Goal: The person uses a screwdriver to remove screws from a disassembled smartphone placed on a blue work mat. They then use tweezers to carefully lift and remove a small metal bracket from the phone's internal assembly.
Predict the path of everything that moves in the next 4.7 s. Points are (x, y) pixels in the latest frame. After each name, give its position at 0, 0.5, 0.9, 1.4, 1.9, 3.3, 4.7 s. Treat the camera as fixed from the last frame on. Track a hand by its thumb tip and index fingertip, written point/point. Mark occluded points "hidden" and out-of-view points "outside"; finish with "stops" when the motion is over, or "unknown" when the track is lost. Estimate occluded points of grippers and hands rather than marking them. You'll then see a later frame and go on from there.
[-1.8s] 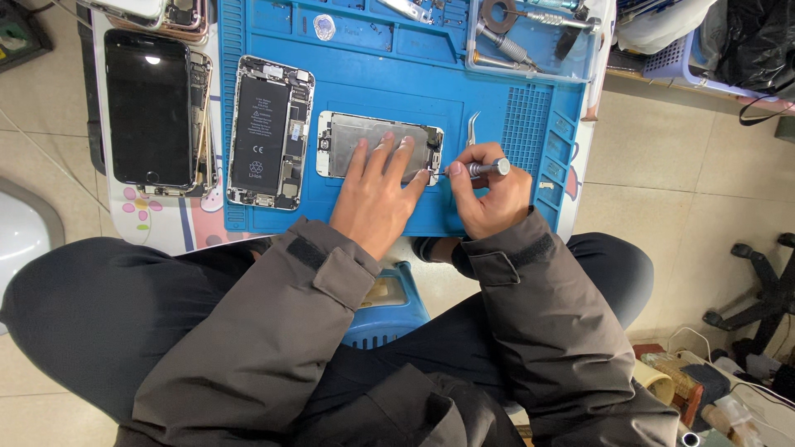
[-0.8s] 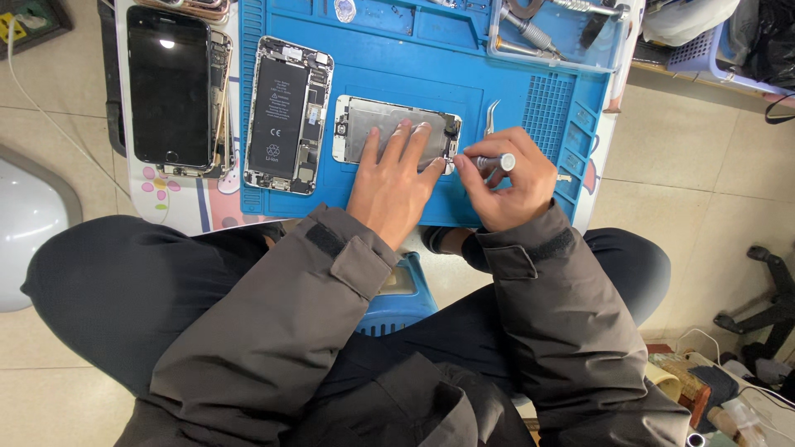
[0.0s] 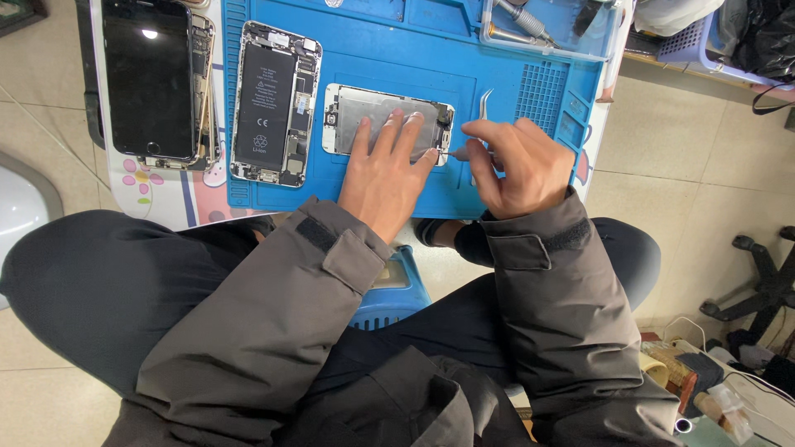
silver precision screwdriver: (470, 153) (466, 151) (463, 151) (459, 149) (458, 150) (544, 200) (601, 204)
right hand: (472, 139)/(461, 132) (463, 138)/(458, 130) (459, 135)/(456, 130) (462, 128)/(461, 128) (460, 129)/(457, 126) (534, 181)/(537, 167) (589, 189)/(583, 191)

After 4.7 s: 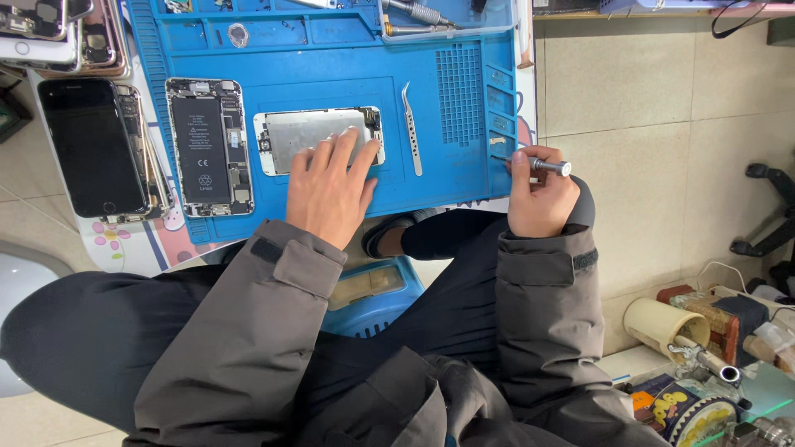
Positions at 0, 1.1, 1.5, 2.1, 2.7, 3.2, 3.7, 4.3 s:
silver precision screwdriver: (539, 164) (536, 165) (477, 38) (453, 3) stops
curved metal tweezers: (411, 129) (411, 129) (411, 129) (411, 129) (462, 153) (493, 189) (550, 172) (541, 173)
right hand: (525, 152)/(522, 156) (541, 152)/(504, 144) (476, 47)/(483, 21) (463, 43)/(460, 41) (465, 159)/(469, 152) (479, 181)/(478, 175) (534, 161)/(527, 160) (523, 164)/(520, 162)

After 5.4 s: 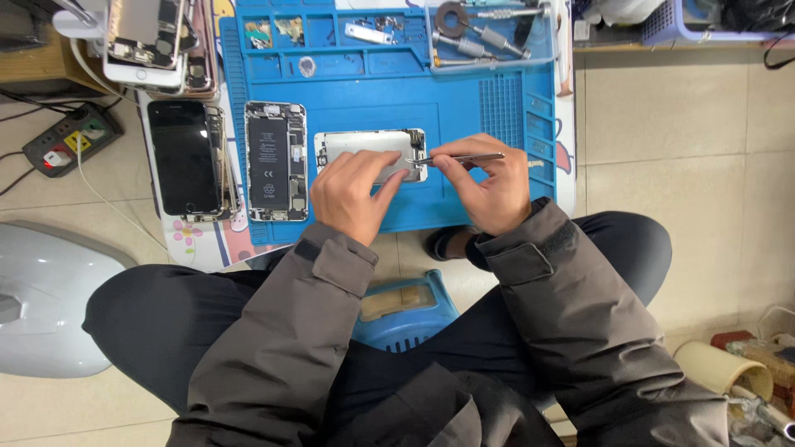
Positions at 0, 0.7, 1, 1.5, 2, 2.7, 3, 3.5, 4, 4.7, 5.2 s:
curved metal tweezers: (462, 159) (454, 148) (454, 147) (457, 146) (486, 141) (456, 166) (450, 164) (449, 163) (449, 161) (443, 161) (438, 162)
left hand: (404, 170)/(399, 155) (398, 163)/(398, 154) (399, 163)/(401, 160) (405, 165)/(405, 166) (407, 181)/(406, 161) (415, 185)/(411, 164) (416, 179)/(411, 161) stops
right hand: (440, 151)/(431, 154) (440, 150)/(429, 153) (442, 153)/(432, 155) (444, 152)/(434, 154) (478, 143)/(467, 141) (448, 171)/(444, 166) stops

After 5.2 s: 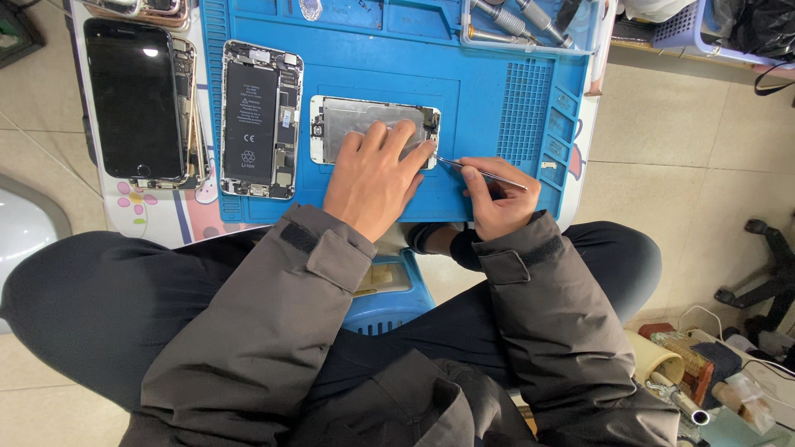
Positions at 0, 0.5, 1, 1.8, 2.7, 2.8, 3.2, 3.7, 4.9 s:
silver precision screwdriver: (538, 16) (538, 16) (538, 16) (538, 16) (536, 104) (516, 114) (512, 106) (495, 119) (469, 132)
curved metal tweezers: (486, 174) (485, 175) (506, 170) (506, 161) stops
left hand: (423, 168)/(425, 146) (423, 171)/(426, 148) (423, 169)/(425, 146) (407, 165)/(428, 148) (412, 149)/(435, 127) stops
right hand: (468, 164)/(462, 158) (469, 162)/(462, 155) (487, 156)/(482, 147) (568, 93)/(566, 88) (537, 95)/(547, 92) (511, 105)/(517, 104) (493, 104)/(514, 71) (481, 116)/(506, 102) (451, 125)/(455, 117)

